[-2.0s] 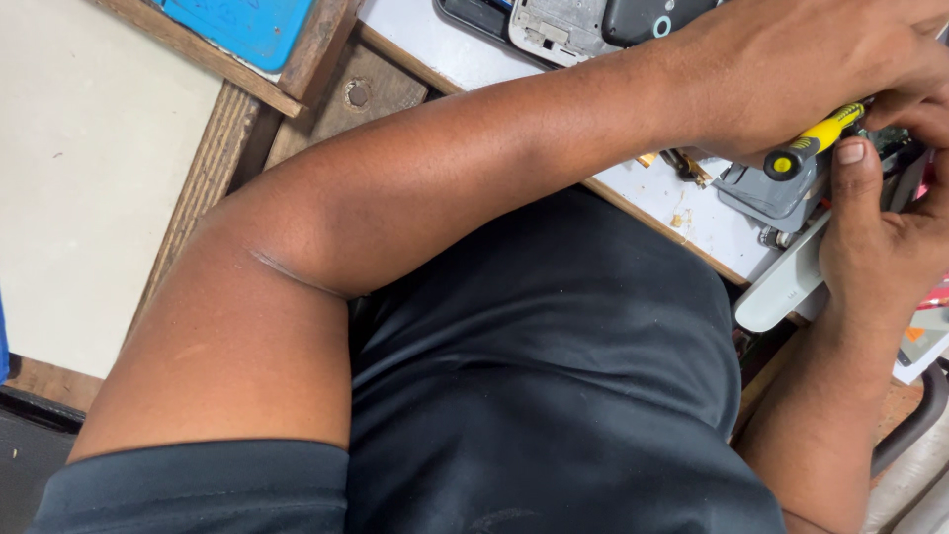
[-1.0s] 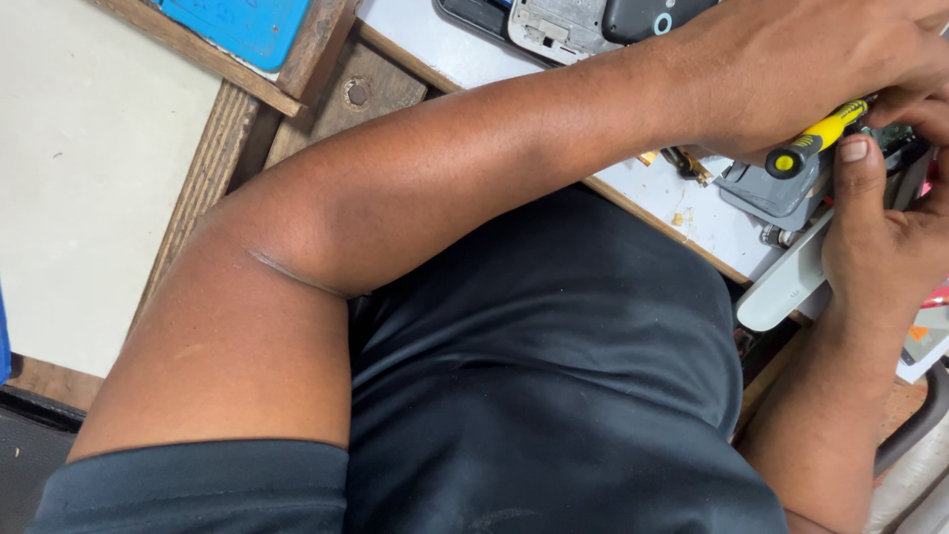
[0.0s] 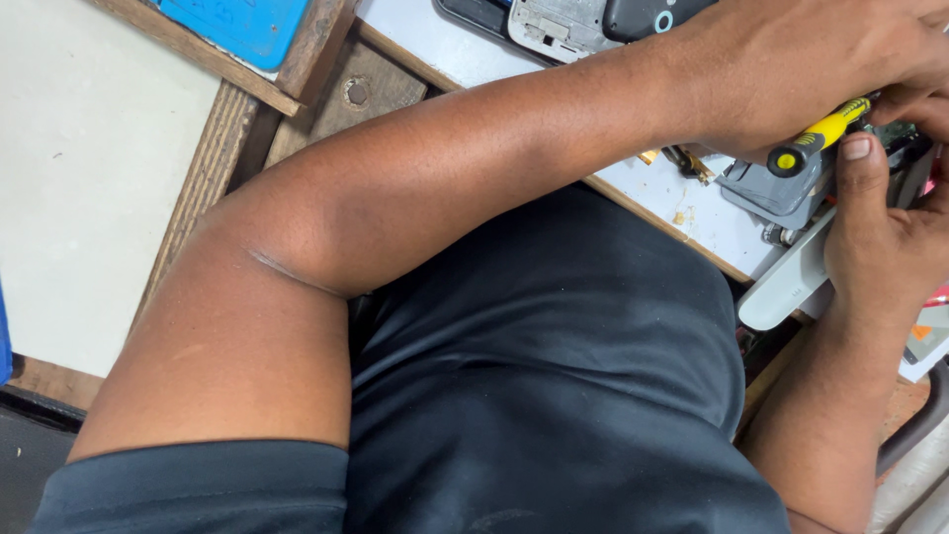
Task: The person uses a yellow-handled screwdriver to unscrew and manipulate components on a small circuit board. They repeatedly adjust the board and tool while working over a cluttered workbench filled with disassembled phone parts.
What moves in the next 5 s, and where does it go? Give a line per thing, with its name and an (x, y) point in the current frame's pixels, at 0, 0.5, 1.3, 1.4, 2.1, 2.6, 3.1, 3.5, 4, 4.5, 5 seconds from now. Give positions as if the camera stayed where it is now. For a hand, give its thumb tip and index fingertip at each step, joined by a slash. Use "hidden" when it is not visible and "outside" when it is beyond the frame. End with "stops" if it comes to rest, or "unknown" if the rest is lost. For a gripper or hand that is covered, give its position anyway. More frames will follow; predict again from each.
left hand: (854, 103)/(860, 93) (830, 113)/(857, 97) (828, 113)/(859, 98) (829, 114)/(860, 98) (839, 116)/(868, 101) (857, 112)/(869, 93) (873, 106)/(869, 93) (880, 99)/(870, 93) (871, 97)/(864, 94) (858, 109)/(864, 94) (844, 105)/(863, 93)
right hand: (854, 128)/(878, 112) (856, 133)/(880, 117) (858, 132)/(877, 119) (858, 129)/(877, 120) (862, 134)/(888, 110) (861, 138)/(889, 119) (859, 131)/(875, 126) (862, 138)/(878, 129) (858, 147)/(868, 133) (860, 140)/(874, 134) (859, 134)/(875, 129)

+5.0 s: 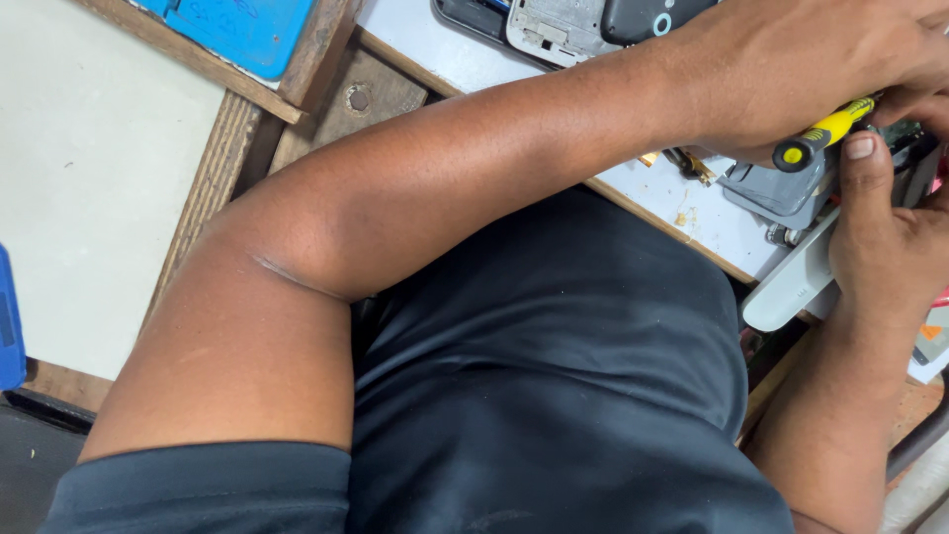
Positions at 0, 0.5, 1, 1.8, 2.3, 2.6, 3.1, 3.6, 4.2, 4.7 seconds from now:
yellow and black screwdriver: (829, 131) (826, 132) (823, 132) (810, 135) (806, 134) (803, 133) (799, 133) (784, 120) (788, 109) (780, 108)
small green circuit board: (902, 136) (894, 140) (891, 139) (887, 145) (884, 137) (879, 136) (882, 151) (873, 132) (859, 120) (851, 130)
left hand: (844, 102)/(861, 90) (818, 115)/(866, 99) (791, 124)/(942, 84) (821, 104)/(917, 82) (832, 91)/(871, 87) (831, 88)/(885, 82) (837, 89)/(929, 78) (791, 127)/(866, 101) (816, 122)/(866, 105) (803, 125)/(855, 106)
right hand: (859, 131)/(876, 126) (853, 131)/(880, 117) (849, 130)/(880, 115) (842, 127)/(875, 123) (840, 126)/(882, 121) (837, 136)/(873, 123) (837, 135)/(880, 122) (828, 135)/(883, 99) (815, 133)/(884, 84) (810, 132)/(865, 100)

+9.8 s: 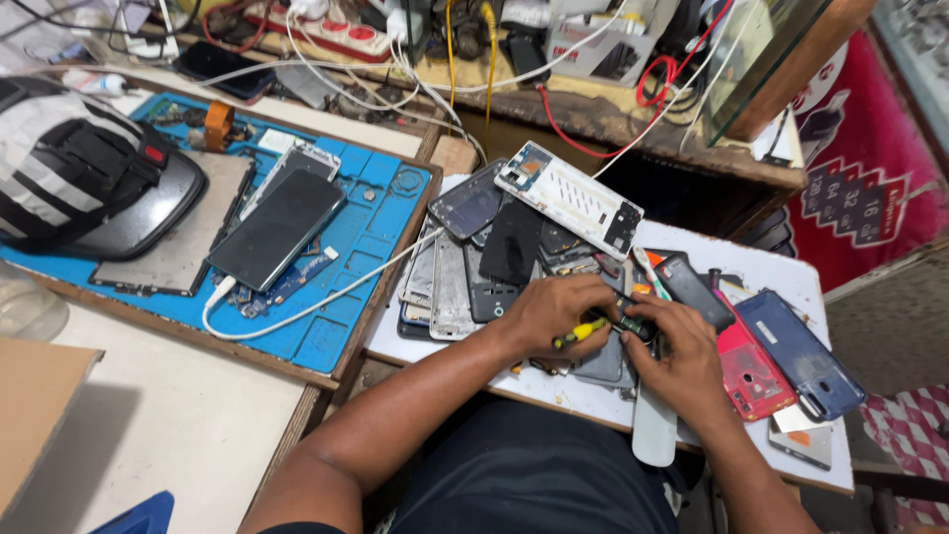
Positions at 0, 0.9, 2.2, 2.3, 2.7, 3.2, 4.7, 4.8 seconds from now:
left hand: (609, 334)/(610, 314) (610, 333)/(614, 315) (626, 334)/(631, 318) (623, 333)/(630, 317) (622, 333)/(629, 316) (622, 333)/(629, 317) (630, 340)/(637, 322) (631, 339)/(637, 321)
right hand: (626, 339)/(632, 310) (626, 341)/(633, 311) (634, 340)/(642, 313) (634, 340)/(640, 313) (632, 340)/(640, 312) (631, 340)/(639, 312) (641, 344)/(651, 313) (641, 344)/(650, 314)

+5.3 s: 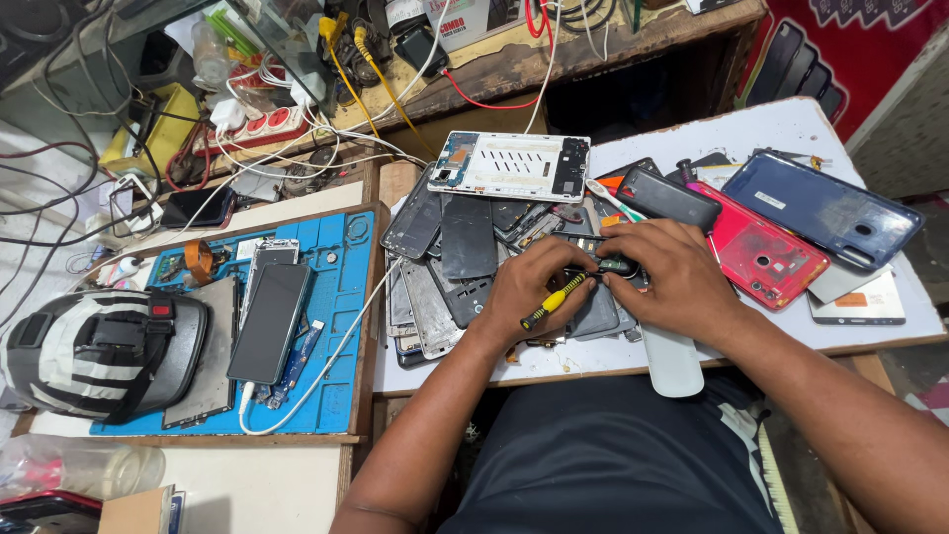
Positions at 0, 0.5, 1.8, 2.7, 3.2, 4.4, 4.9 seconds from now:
small green circuit board: (617, 266) (619, 268) (626, 269) (618, 265) (605, 276) (596, 275) (594, 274)
left hand: (591, 285)/(590, 267) (594, 285)/(592, 268) (596, 286)/(593, 266) (588, 285)/(586, 266) (579, 296)/(575, 278) (566, 299)/(559, 272) (564, 299)/(551, 277)
right hand: (612, 282)/(605, 250) (613, 282)/(609, 253) (614, 281)/(617, 260) (612, 282)/(607, 252) (602, 290)/(599, 265) (591, 288)/(588, 268) (587, 287)/(583, 266)

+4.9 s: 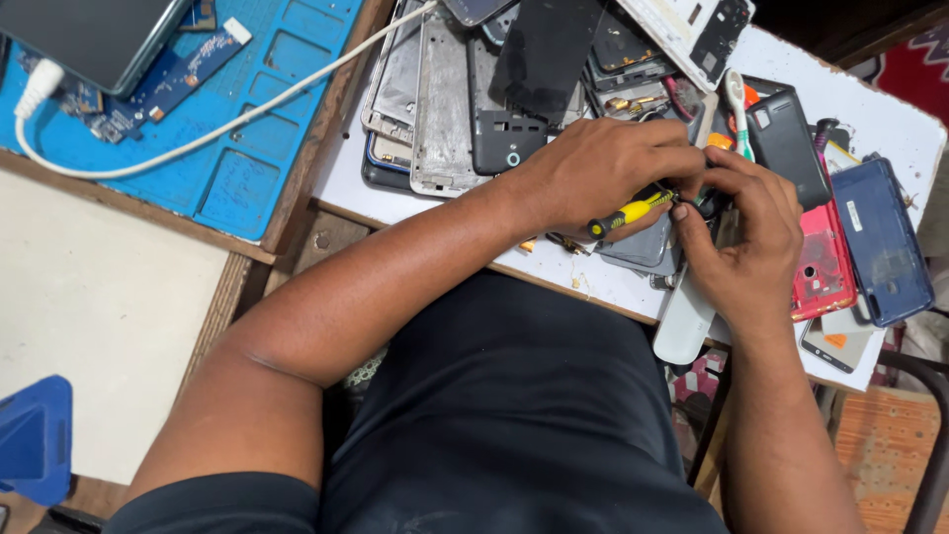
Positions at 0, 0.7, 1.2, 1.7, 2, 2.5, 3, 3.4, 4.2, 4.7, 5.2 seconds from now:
small green circuit board: (707, 202) (706, 201) (705, 203) (704, 204) (703, 206) (707, 209) (701, 217) (702, 218) (708, 218) (702, 226) (716, 216)
left hand: (667, 212)/(686, 181) (673, 206)/(692, 174) (671, 210)/(694, 176) (670, 212)/(702, 176) (666, 214)/(712, 167) (663, 219)/(687, 195) (666, 221)/(691, 199) (664, 226)/(691, 204) (672, 227)/(695, 202) (675, 229)/(695, 211) (693, 222)/(712, 202)
right hand: (681, 207)/(704, 184) (685, 210)/(706, 193) (682, 210)/(706, 188) (680, 205)/(703, 194) (678, 208)/(702, 200) (679, 216)/(715, 178) (676, 221)/(699, 201) (677, 222)/(700, 206) (684, 225)/(704, 204) (678, 231)/(704, 215) (692, 226)/(715, 201)

